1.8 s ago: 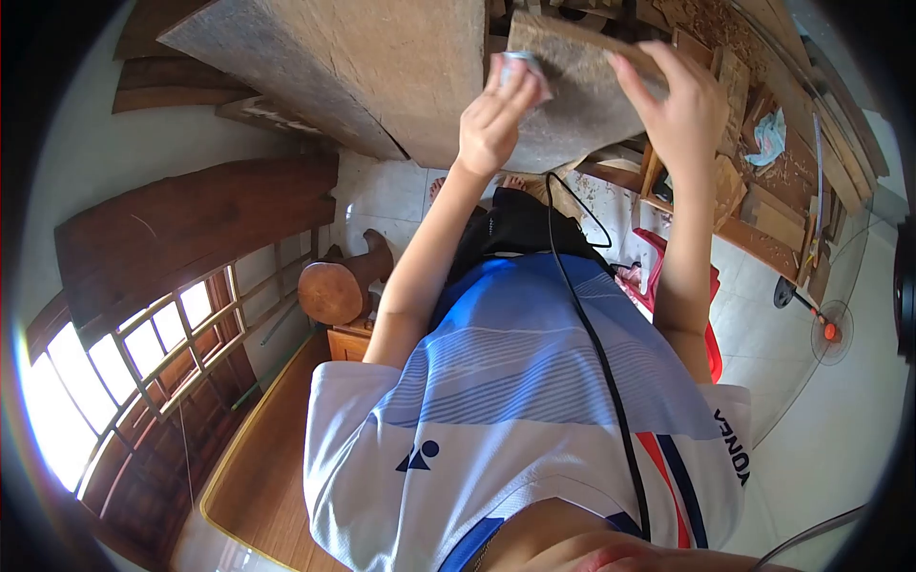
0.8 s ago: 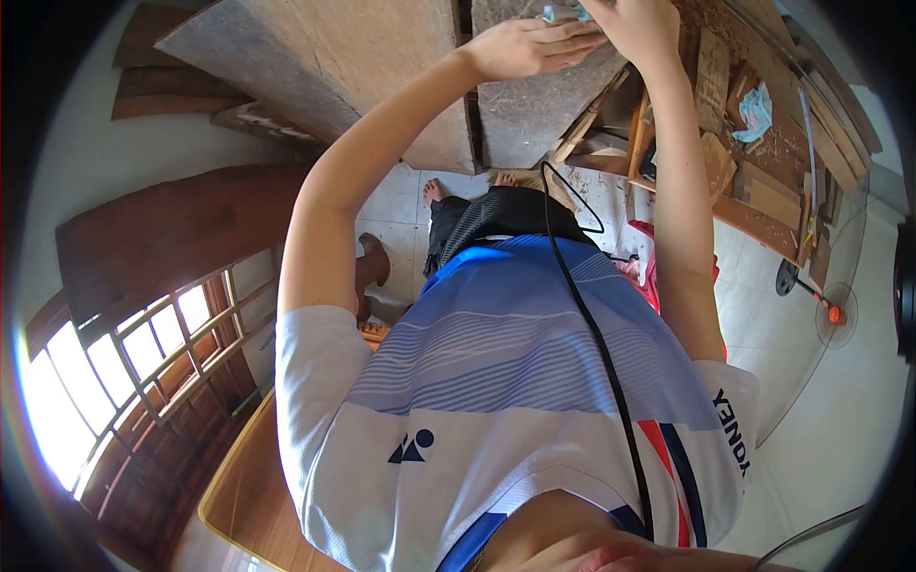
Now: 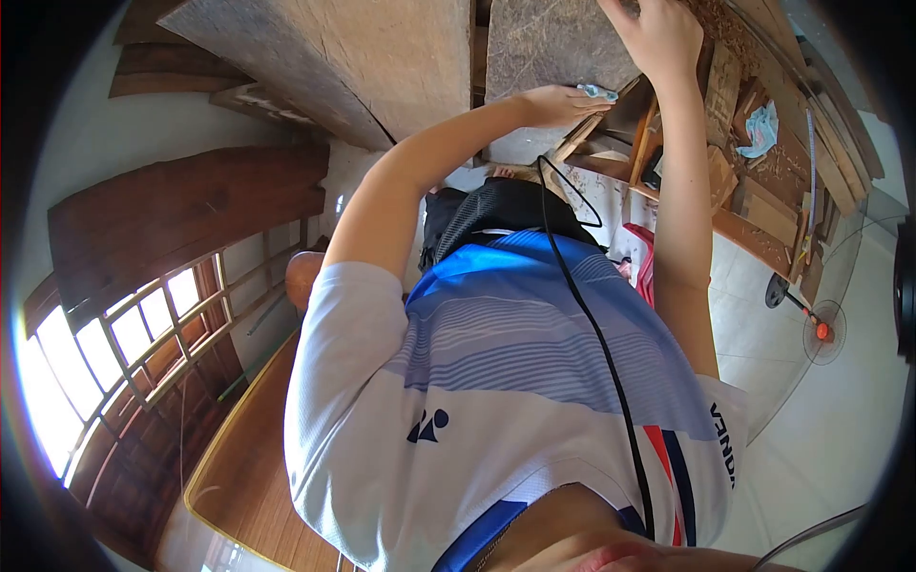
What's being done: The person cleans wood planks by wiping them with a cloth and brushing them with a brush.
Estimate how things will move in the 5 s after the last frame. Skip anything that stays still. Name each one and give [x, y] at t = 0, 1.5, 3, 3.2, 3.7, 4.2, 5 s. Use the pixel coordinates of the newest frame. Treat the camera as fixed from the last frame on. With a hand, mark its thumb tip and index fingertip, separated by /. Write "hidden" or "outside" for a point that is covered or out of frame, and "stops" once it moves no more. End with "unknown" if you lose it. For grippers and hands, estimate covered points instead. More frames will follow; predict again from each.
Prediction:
light blue wiping cloth: [597, 93] [547, 2] [264, 89] [250, 93] [271, 86] [202, 24] [183, 0]
grey-brown wood plank with black writing: [272, 64] [272, 64] [272, 64] [272, 64] [272, 64] [272, 64] [288, 51]
left hand: [574, 111]/[606, 106] [601, 57]/[619, 22] [229, 88]/[275, 69] [247, 91]/[264, 80] [259, 93]/[275, 86] [184, 78]/[191, 68] [196, 13]/[191, 5]
right hand: outside outside [289, 88]/[301, 77] [263, 113]/[275, 102] [274, 97]/[285, 79] [201, 29]/[195, 12] [178, 7]/outside

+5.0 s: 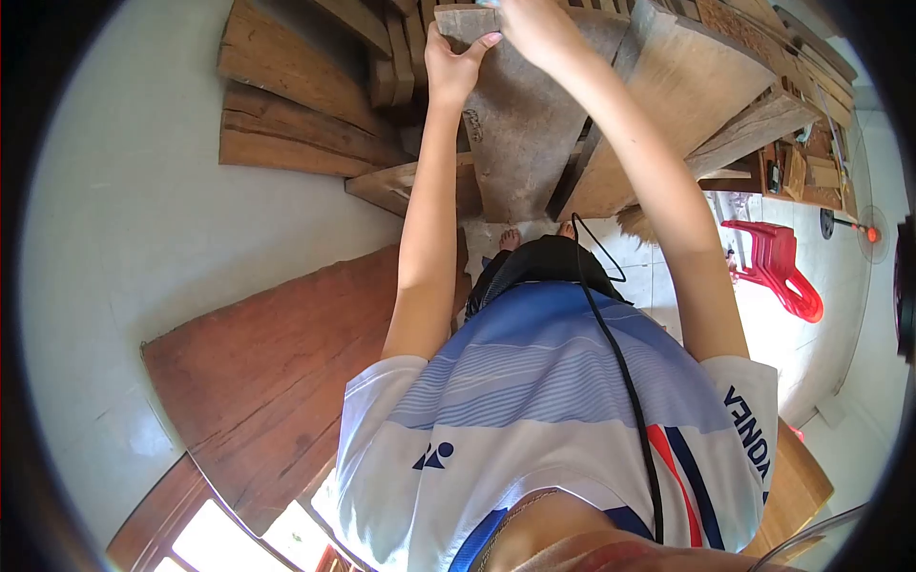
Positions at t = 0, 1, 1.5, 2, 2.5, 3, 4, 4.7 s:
light blue wiping cloth: [490, 3] [522, 32] [514, 17] [507, 24] [516, 30] [470, 35] [432, 71] hidden
grey-brown wood plank with black writing: [521, 117] [520, 123] [520, 127] [500, 122] [498, 124] [503, 126] [506, 124] [499, 116]
left hand: [497, 33]/[464, 19] [497, 32]/[465, 19] [494, 35]/[465, 17] [454, 38]/[430, 22] [455, 39]/[431, 22] [455, 37]/[434, 20] [391, 12]/[414, 8] [388, 12]/[422, 10]
right hand: [492, 9]/[488, 1] outside [532, 17]/outside [518, 10]/outside [524, 16]/outside [473, 48]/[467, 3] [456, 94]/[423, 86] [492, 43]/[458, 22]

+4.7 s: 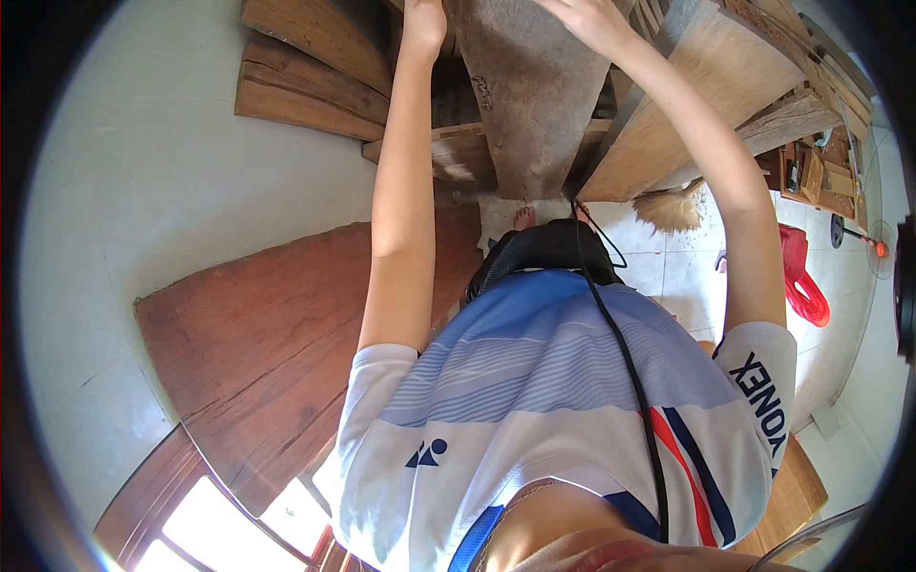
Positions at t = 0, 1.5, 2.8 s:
light blue wiping cloth: hidden [512, 62] [562, 36]
right hand: [540, 5]/outside [537, 77]/[507, 67] [585, 61]/[554, 41]

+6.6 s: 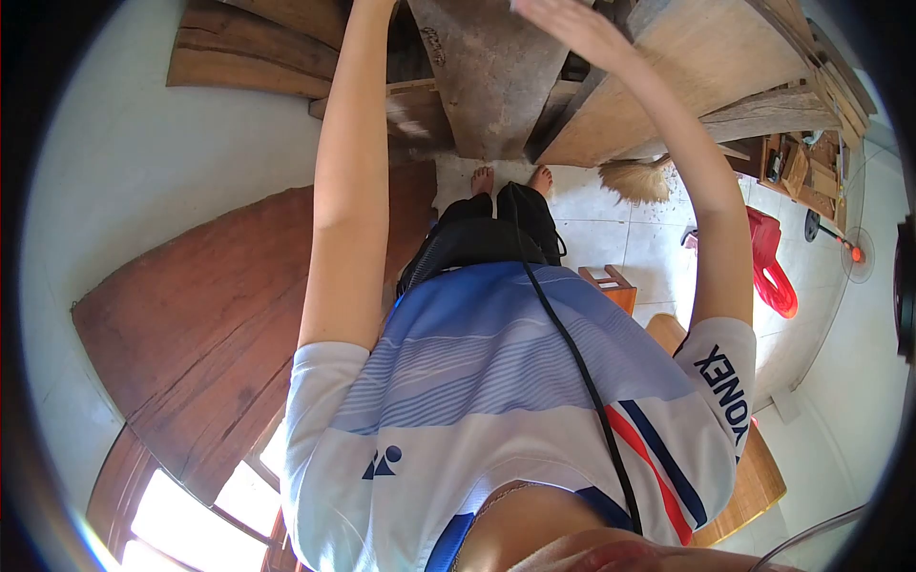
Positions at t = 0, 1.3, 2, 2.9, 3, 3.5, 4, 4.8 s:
grey-brown wood plank with black writing: hidden [502, 43] [510, 38] [494, 47] [494, 47] [495, 63] [502, 51] [502, 45]

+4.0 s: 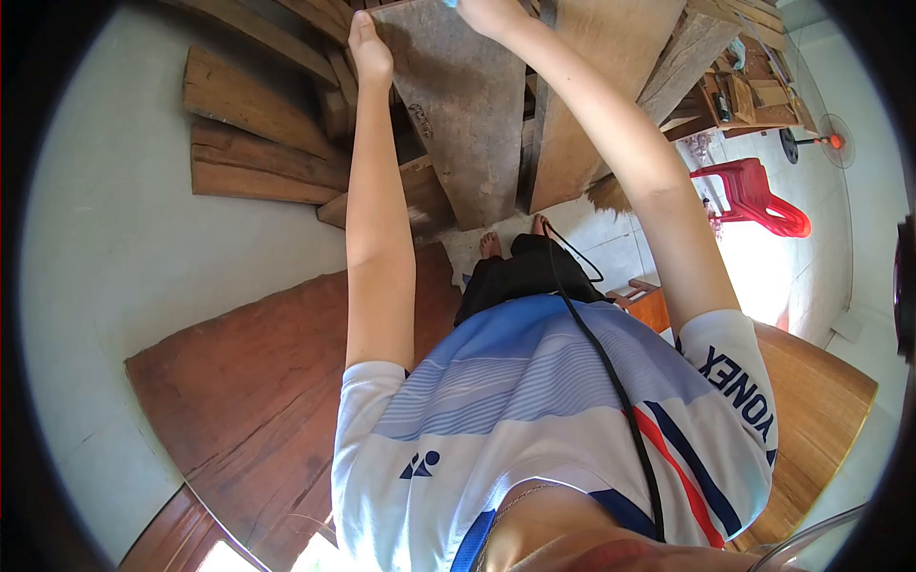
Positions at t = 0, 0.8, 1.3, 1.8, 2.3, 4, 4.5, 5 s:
light blue wiping cloth: [451, 3] [335, 45] [388, 73] [398, 79] [412, 110] hidden hidden hidden
grey-brown wood plank with black writing: [464, 107] [462, 98] [459, 92] [461, 84] [456, 88] [462, 105] hidden hidden
left hand: [358, 16]/[365, 12] [326, 45]/[320, 45] [378, 73]/[375, 48] [396, 89]/[382, 65] [417, 122]/[400, 103] [475, 67]/[501, 46] unknown

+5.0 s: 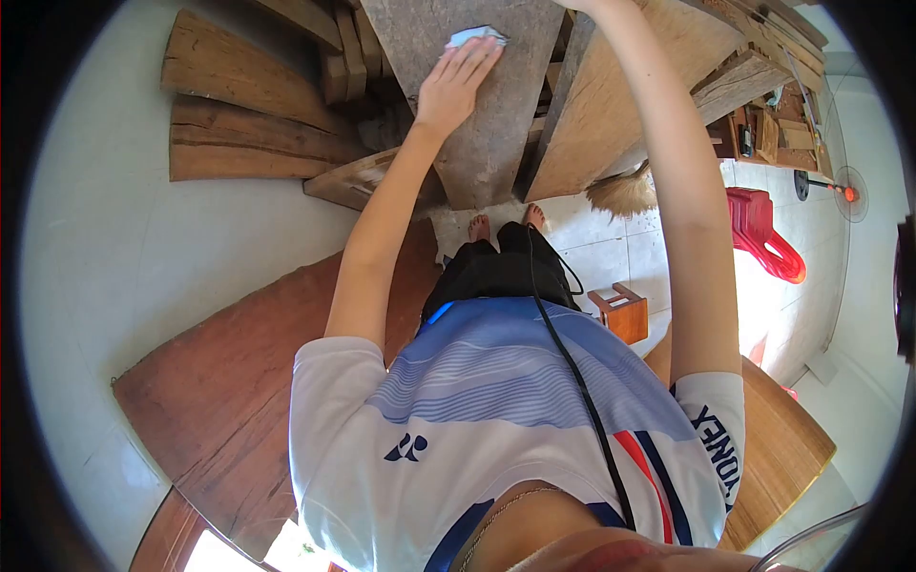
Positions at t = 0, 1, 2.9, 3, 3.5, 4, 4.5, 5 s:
light blue wiping cloth: hidden hidden hidden hidden [422, 71] [354, 40] [351, 18] hidden
grey-brown wood plank with black writing: hidden hidden [510, 96] [507, 90] [518, 83] [496, 79] [476, 77] [478, 78]

